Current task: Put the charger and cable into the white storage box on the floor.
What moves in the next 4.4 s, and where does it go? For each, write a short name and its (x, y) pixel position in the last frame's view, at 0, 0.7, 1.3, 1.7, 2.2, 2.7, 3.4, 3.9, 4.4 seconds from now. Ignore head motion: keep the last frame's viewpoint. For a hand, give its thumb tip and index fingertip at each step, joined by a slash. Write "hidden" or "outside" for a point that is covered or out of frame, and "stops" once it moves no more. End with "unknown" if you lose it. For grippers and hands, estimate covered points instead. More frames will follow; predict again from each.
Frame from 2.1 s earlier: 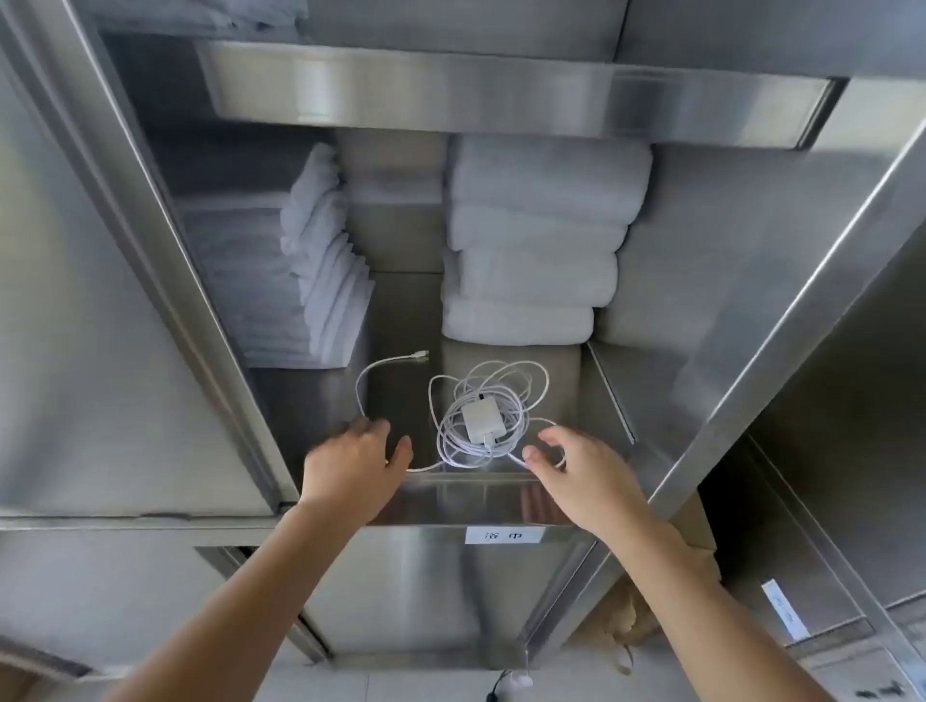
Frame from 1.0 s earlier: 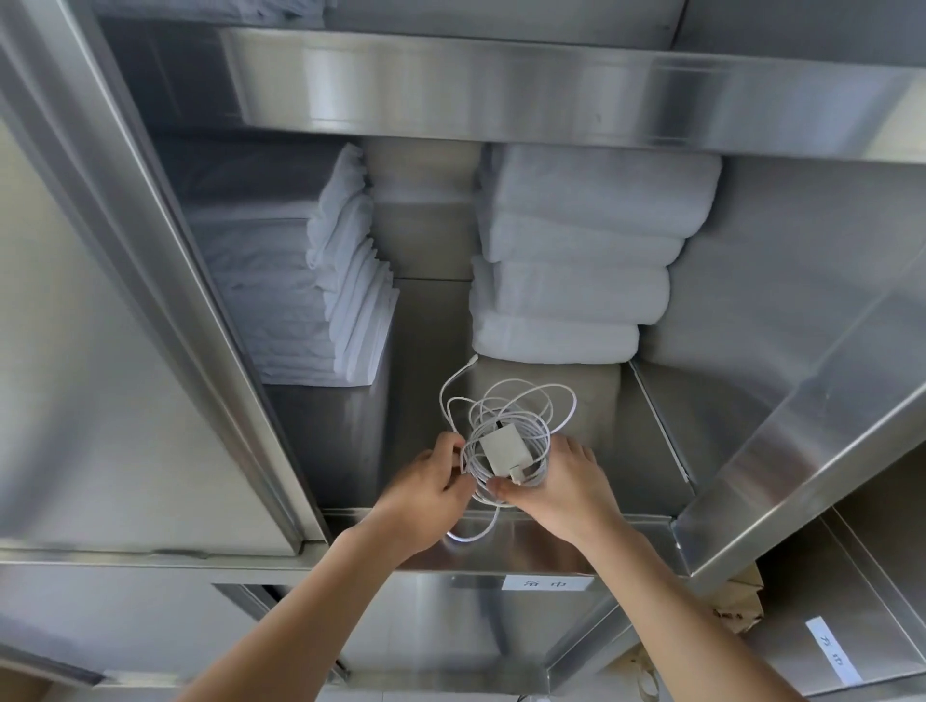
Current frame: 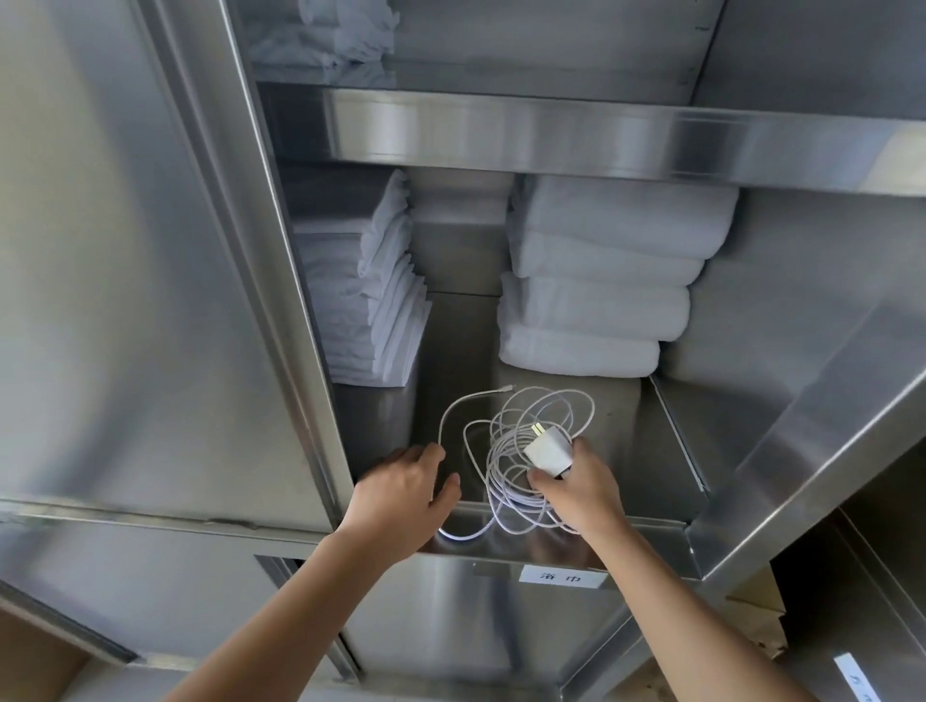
white charger with coiled cable: (538, 454) (635, 398) (607, 422) (552, 468) outside hidden hidden hidden hidden
left hand: (459, 470)/(444, 452) (516, 414)/(494, 404) (516, 413)/(493, 395) (455, 507)/(427, 500) outside unknown
right hand: (530, 470)/(557, 458) (633, 411)/(653, 390) (610, 450)/(632, 416) (562, 506)/(578, 463) outside unknown

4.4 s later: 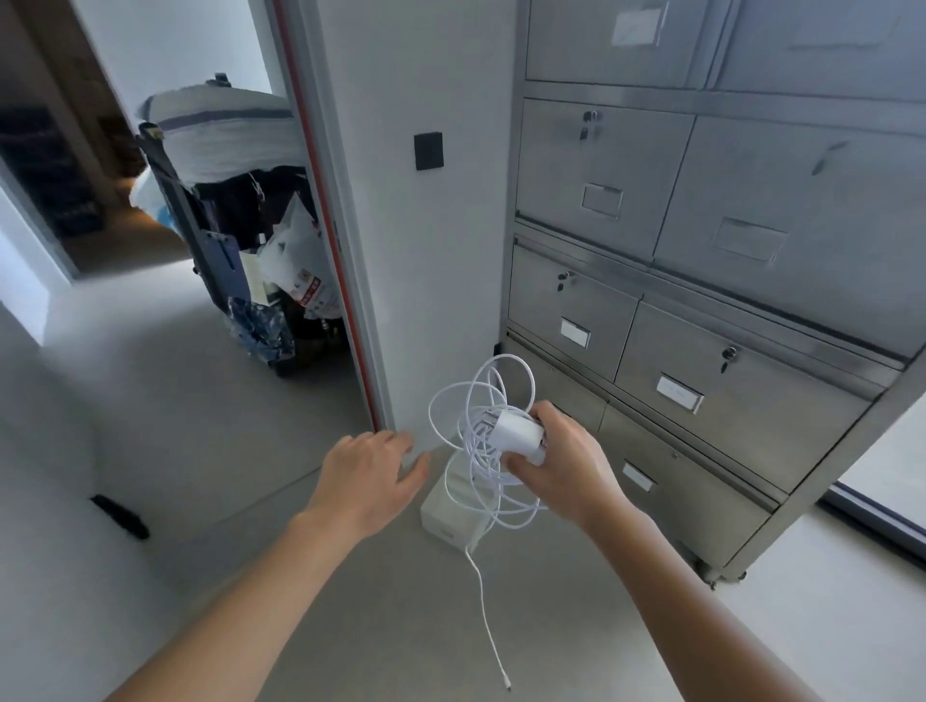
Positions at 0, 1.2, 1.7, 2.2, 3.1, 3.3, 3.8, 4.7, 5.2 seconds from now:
white charger with coiled cable: (502, 437) (471, 273) (466, 292) (465, 380) (458, 505) (460, 506) (460, 508) (455, 501) (455, 501)
left hand: (427, 452)/(409, 454) (432, 278)/(420, 292) (429, 299)/(420, 311) (435, 381)/(429, 394) (439, 491)/(434, 497) (440, 491)/(435, 497) (441, 489)/(437, 495) (441, 485)/(436, 490) (438, 429)/(432, 436)
right hand: (506, 457)/(528, 434) (468, 282)/(479, 272) (462, 299)/(472, 292) (464, 384)/(472, 376) (457, 508)/(463, 500) (458, 509)/(467, 503) (460, 505)/(466, 505) (454, 493)/(458, 491) (460, 427)/(461, 424)

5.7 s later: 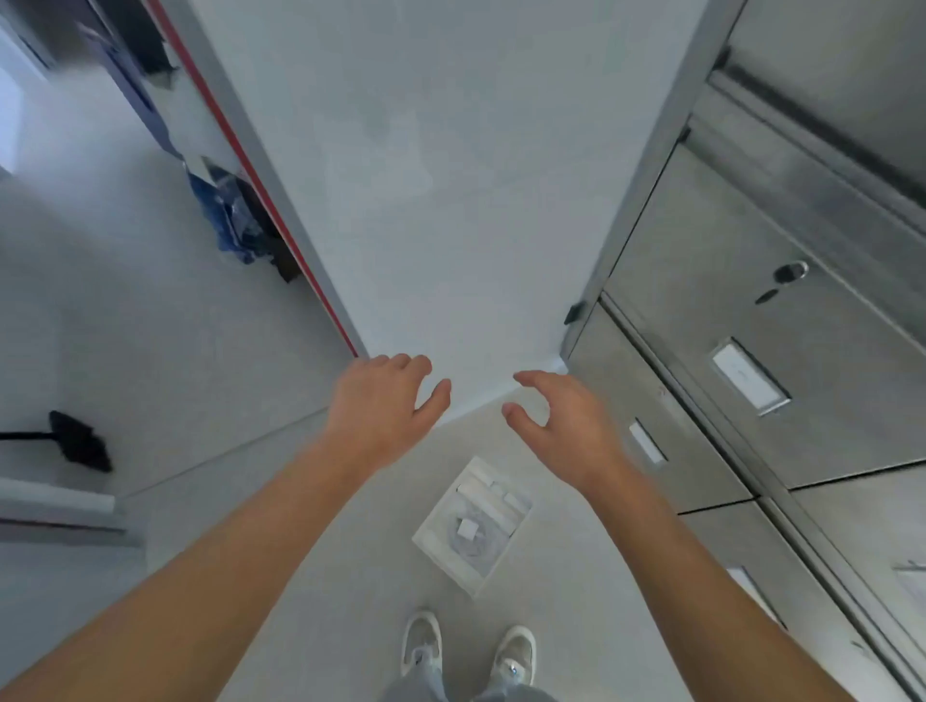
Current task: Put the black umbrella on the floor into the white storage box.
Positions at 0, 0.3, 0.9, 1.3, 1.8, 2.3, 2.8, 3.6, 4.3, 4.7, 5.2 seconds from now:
left hand: (445, 379)/(423, 375) (449, 272)/(406, 272) outside/(304, 27) outside/(235, 38) outside unknown
right hand: (508, 402)/(517, 373) (545, 258)/(567, 198) (530, 30)/outside (438, 35)/outside outside unknown

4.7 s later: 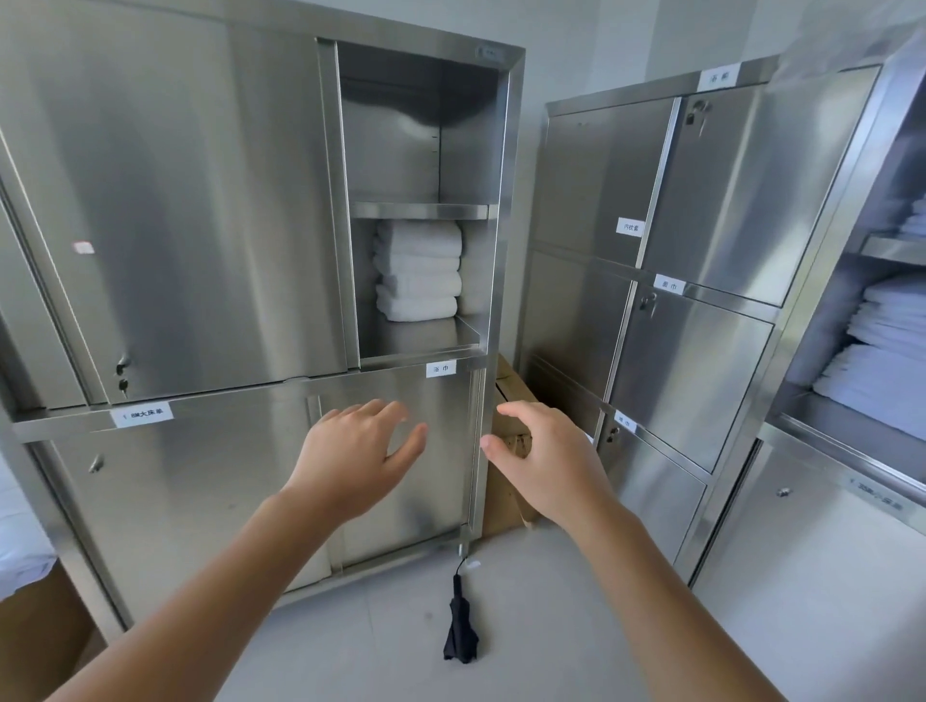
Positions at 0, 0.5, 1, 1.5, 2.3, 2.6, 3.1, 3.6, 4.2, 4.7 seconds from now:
black folded umbrella: (460, 625) (460, 625) (460, 625) (460, 625) (460, 625) (458, 623) (470, 562) (506, 406) (523, 300) (407, 308)
left hand: (421, 429)/(403, 426) (427, 452)/(413, 450) (436, 392)/(428, 399) (440, 423)/(430, 431) (438, 583)/(433, 586) (436, 591)/(431, 594) (445, 544)/(439, 550) (480, 392)/(474, 398) (487, 292)/(482, 297) (374, 308)/(362, 316)
right hand: (487, 432)/(499, 401) (476, 457)/(485, 438) (473, 400)/(481, 391) (471, 432)/(477, 431) (455, 600)/(467, 600) (449, 621)/(464, 619) (464, 563)/(472, 558) (498, 408)/(509, 401) (513, 307)/(527, 295) (404, 321)/(410, 302)

